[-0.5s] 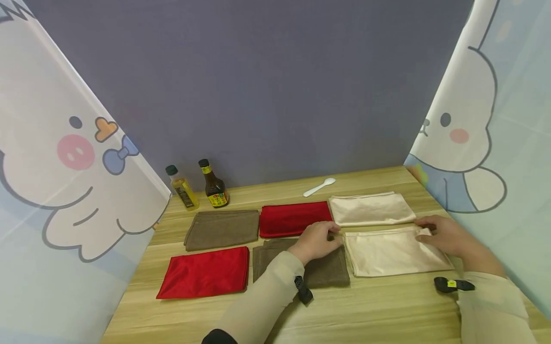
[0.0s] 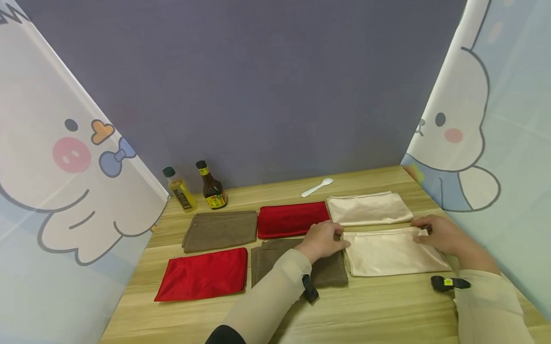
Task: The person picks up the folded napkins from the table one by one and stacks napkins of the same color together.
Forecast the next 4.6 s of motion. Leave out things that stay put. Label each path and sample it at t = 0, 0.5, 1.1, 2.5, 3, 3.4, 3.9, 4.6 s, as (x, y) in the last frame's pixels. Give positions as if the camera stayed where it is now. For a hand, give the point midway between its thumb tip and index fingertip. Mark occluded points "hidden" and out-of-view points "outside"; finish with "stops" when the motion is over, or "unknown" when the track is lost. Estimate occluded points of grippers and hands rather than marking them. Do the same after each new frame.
cream satin folded napkin: (393, 252) (394, 253) (392, 252) (383, 235) (382, 232) (380, 229) (377, 222) (374, 213)
left hand: (350, 241) (350, 244) (349, 243) (343, 226) (344, 227) (344, 223) (347, 224) (340, 217)
right hand: (419, 236) (419, 239) (420, 237) (415, 214) (419, 210) (419, 213) (411, 208) (411, 200)

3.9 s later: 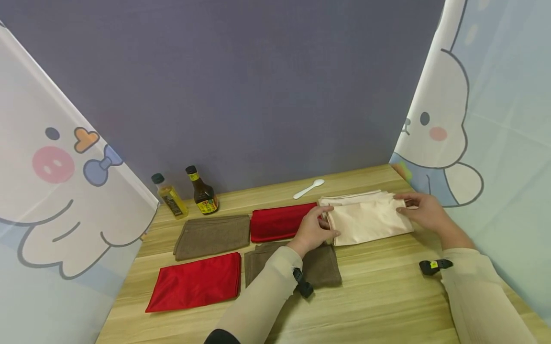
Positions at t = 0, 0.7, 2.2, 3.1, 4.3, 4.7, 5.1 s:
cream satin folded napkin: (368, 221) (365, 211) stops
left hand: (339, 223) (333, 217) (332, 217) (332, 217) (301, 222) (286, 230) (275, 238)
right hand: (401, 205) (400, 197) (395, 203) (396, 205) (369, 204) (356, 211) (347, 218)

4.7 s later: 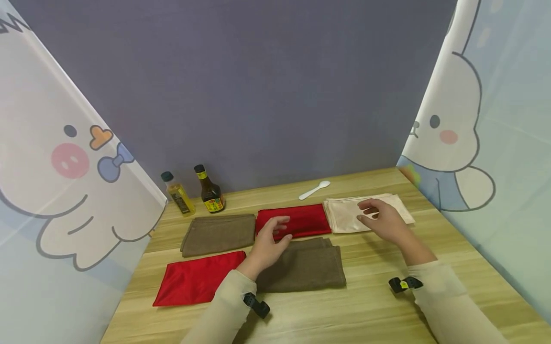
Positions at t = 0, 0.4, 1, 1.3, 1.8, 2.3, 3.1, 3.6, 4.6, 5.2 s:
brown folded napkin: (299, 267) (299, 267) (299, 267) (299, 267) (299, 267) (302, 263) (298, 270) (292, 285) (279, 292) (269, 292)
left hand: (291, 230) (280, 238) (265, 245) (260, 247) (258, 251) (261, 258) (266, 261) (267, 268) (265, 269) (262, 267)
right hand: (362, 213) (353, 219) (346, 228) (341, 234) (336, 246) (332, 253) (332, 257) (332, 257) (334, 266) (331, 264)

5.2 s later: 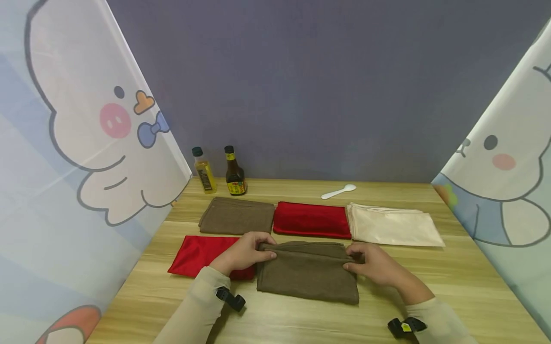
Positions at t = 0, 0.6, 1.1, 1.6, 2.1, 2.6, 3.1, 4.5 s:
brown folded napkin: (308, 271) (295, 260) (280, 243) (269, 232) (258, 223) (248, 218) (243, 215) (235, 212)
left hand: (275, 258) (262, 243) (246, 228) (234, 215) (223, 206) (215, 200) (210, 195) (195, 202)
right hand: (347, 268) (336, 258) (318, 240) (305, 225) (293, 216) (282, 212) (277, 209) (265, 205)

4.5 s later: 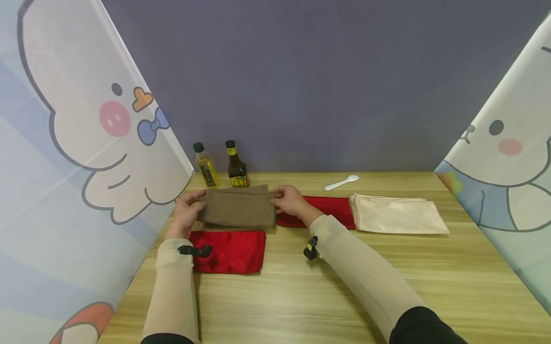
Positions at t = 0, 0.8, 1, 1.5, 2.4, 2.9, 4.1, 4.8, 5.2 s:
left hand: (199, 199) (202, 203) (202, 203) (202, 204) (196, 201) (197, 215) (188, 226) (188, 233) (191, 236)
right hand: (268, 199) (271, 201) (271, 202) (271, 203) (271, 208) (267, 222) (256, 234) (253, 246) (253, 248)

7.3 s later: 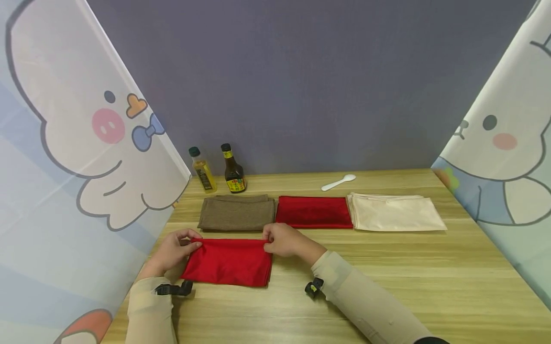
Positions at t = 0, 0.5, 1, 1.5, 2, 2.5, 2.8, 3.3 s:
red satin folded napkin: (228, 262) (230, 252) (229, 244) (238, 235) (249, 228) (261, 221) (266, 217) (274, 211)
left hand: (195, 247) (192, 241) (188, 232) (191, 226) (205, 216) (219, 210) (224, 206) (234, 200)
right hand: (264, 250) (260, 239) (261, 229) (270, 218) (282, 210) (295, 204) (301, 200) (309, 194)

